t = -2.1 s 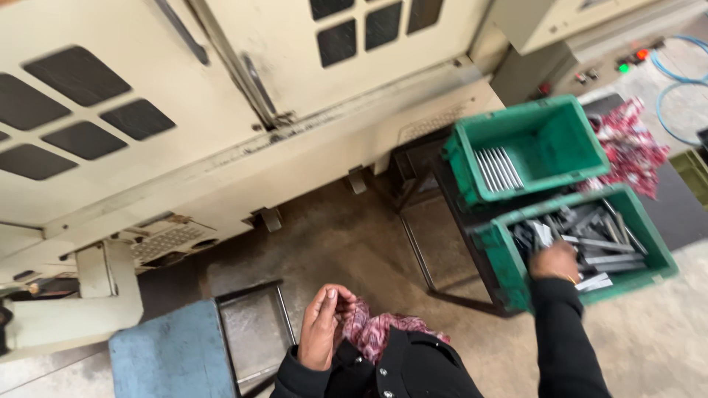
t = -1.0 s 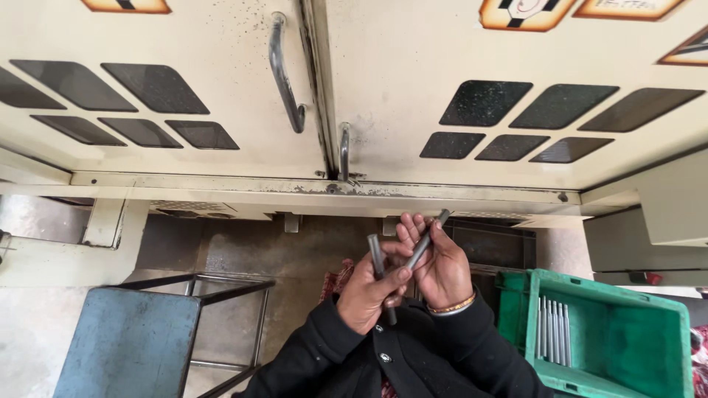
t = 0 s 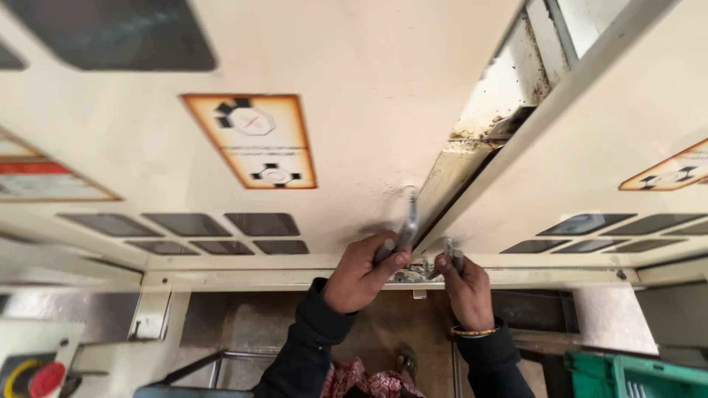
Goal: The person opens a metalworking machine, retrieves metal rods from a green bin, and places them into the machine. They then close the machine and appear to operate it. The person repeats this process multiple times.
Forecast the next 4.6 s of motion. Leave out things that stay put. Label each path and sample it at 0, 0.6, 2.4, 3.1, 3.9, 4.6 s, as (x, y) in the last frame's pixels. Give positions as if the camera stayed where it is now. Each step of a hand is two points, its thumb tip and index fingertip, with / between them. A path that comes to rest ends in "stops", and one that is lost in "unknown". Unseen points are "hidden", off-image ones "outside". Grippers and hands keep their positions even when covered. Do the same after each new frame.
grey metal rod: (386, 251) (214, 273) hidden (160, 252) (205, 262) (252, 254)
grey metal rod: (457, 261) (452, 267) (424, 258) (434, 264) (430, 269) (429, 271)
cream sliding machine door with handle: (254, 166) (93, 168) (118, 223) (41, 190) (71, 188) (120, 184)
cream sliding machine door with handle: (586, 182) (599, 191) (547, 179) (543, 167) stops
left hand: (406, 257)/(403, 256) (208, 253)/(222, 251) (98, 221)/(73, 218) (140, 221)/(150, 224) (178, 231)/(179, 222) (243, 233)/(255, 229)
right hand: (441, 258)/(438, 271) (446, 257)/(440, 274) (409, 259)/(409, 264) (427, 254)/(422, 263) stops

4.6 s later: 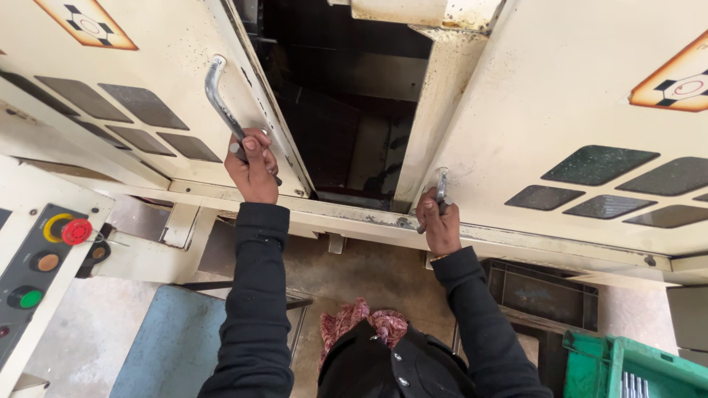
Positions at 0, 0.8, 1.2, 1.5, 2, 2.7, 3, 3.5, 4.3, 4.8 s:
grey metal rod: (256, 165) (267, 166) (258, 165) (251, 164) (239, 164) (245, 161) (249, 162) (257, 167) stops
grey metal rod: (430, 219) (430, 219) (431, 219) (431, 219) (431, 219) (436, 216) (437, 217) (451, 216) (464, 208) (467, 210)
cream sliding machine door with handle: (155, 94) (169, 96) (160, 96) (155, 95) (160, 100) (150, 94) (152, 94) (159, 89) (168, 89) (166, 87)
cream sliding machine door with handle: (586, 133) (589, 131) (591, 131) (591, 131) (588, 132) (600, 123) (605, 122) (617, 132) (637, 141) (626, 137)
left hand: (247, 140)/(263, 144) (260, 141)/(276, 145) (251, 140)/(266, 144) (242, 139)/(258, 142) (224, 135)/(240, 141) (230, 132)/(247, 138) (237, 135)/(253, 140) (250, 143)/(263, 147) (246, 142)/(262, 143) (252, 146)/(266, 147)
right hand: (429, 198)/(426, 214) (429, 199)/(426, 215) (428, 199)/(424, 214) (427, 199)/(424, 213) (424, 200)/(422, 212) (432, 196)/(429, 211) (436, 197)/(432, 212) (455, 194)/(443, 200) (460, 193)/(450, 203) (460, 196)/(452, 203)

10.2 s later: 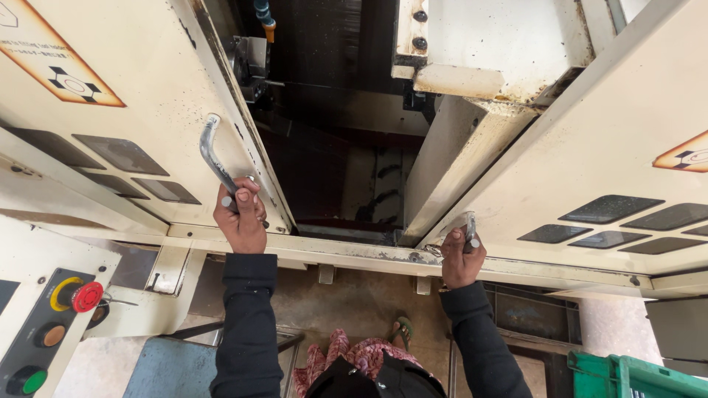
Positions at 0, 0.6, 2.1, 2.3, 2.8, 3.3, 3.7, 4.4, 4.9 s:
left hand: (241, 192)/(253, 189) (242, 191)/(254, 189) (241, 191)/(253, 189) (239, 192)/(251, 191) (236, 194)/(248, 191) (237, 193)/(249, 191) (238, 192)/(251, 191) (234, 194)/(246, 193) (226, 195)/(236, 191)

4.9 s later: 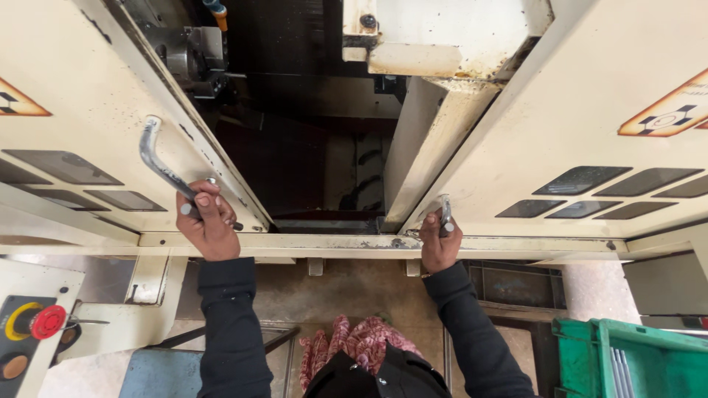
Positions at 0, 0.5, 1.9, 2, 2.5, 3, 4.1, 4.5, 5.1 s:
grey metal rod: (212, 218) (245, 256) (341, 260) (340, 261) (372, 256) (367, 238) (146, 178) (86, 176) (84, 180)
grey metal rod: (444, 230) (434, 232) (434, 219) (434, 219) (434, 225) (429, 225) (463, 216) (617, 214) (564, 217)
cream sliding machine door with handle: (94, 142) (101, 125) (101, 125) (101, 125) (101, 125) (101, 125) (60, 119) outside (8, 113)
cream sliding machine door with handle: (579, 153) (559, 146) (527, 146) (526, 145) (539, 145) (544, 139) (569, 142) (632, 193) (613, 175)
left hand: (201, 195)/(212, 189) (219, 229)/(229, 222) (335, 238)/(341, 216) (335, 239)/(339, 216) (363, 246)/(364, 226) (350, 232)/(357, 227) (153, 159)/(165, 163) (64, 145)/(89, 155) (82, 157)/(95, 161)
right hand: (431, 215)/(428, 224) (420, 219)/(418, 225) (424, 207)/(423, 217) (423, 207)/(423, 217) (420, 214)/(419, 222) (415, 213)/(414, 222) (453, 203)/(451, 207) (621, 189)/(603, 201) (565, 197)/(555, 207)

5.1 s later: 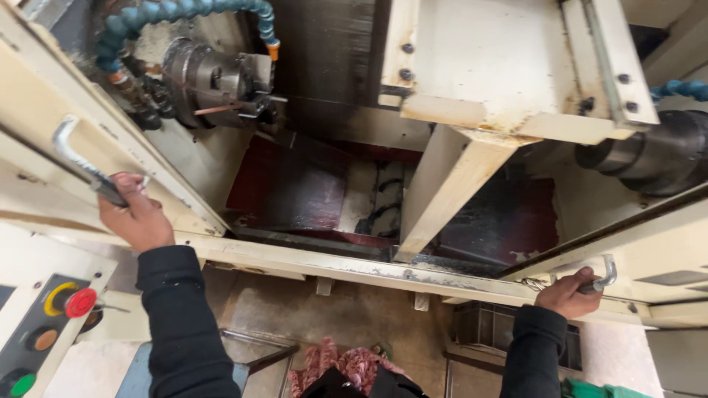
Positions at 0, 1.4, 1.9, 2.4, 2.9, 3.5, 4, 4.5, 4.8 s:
grey metal rod: (120, 197) hidden (298, 241) (306, 243) (309, 241) (308, 242) (310, 236) (311, 234) (300, 229)
grey metal rod: (590, 287) (368, 281) (319, 124) (316, 104) (298, 96) (297, 96) (297, 95) stops
machined metal rod: (274, 98) (377, 153) hidden hidden hidden hidden hidden hidden hidden
cream sliding machine door with handle: (66, 138) (44, 80) stops
left hand: (122, 176)/(133, 179) (363, 160)/(366, 158) (294, 242)/(299, 224) (303, 247)/(304, 228) (306, 244)/(307, 225) (305, 245)/(306, 226) (306, 242)/(307, 224) (308, 239)/(309, 220) (297, 229)/(302, 216)
right hand: (593, 268)/(581, 276) (379, 265)/(373, 262) (333, 117)/(337, 113) (312, 92)/(344, 94) (298, 78)/(324, 87) (296, 83)/(321, 93) (298, 80)/(324, 90) (299, 76)/(324, 84) (280, 100)/(324, 88)

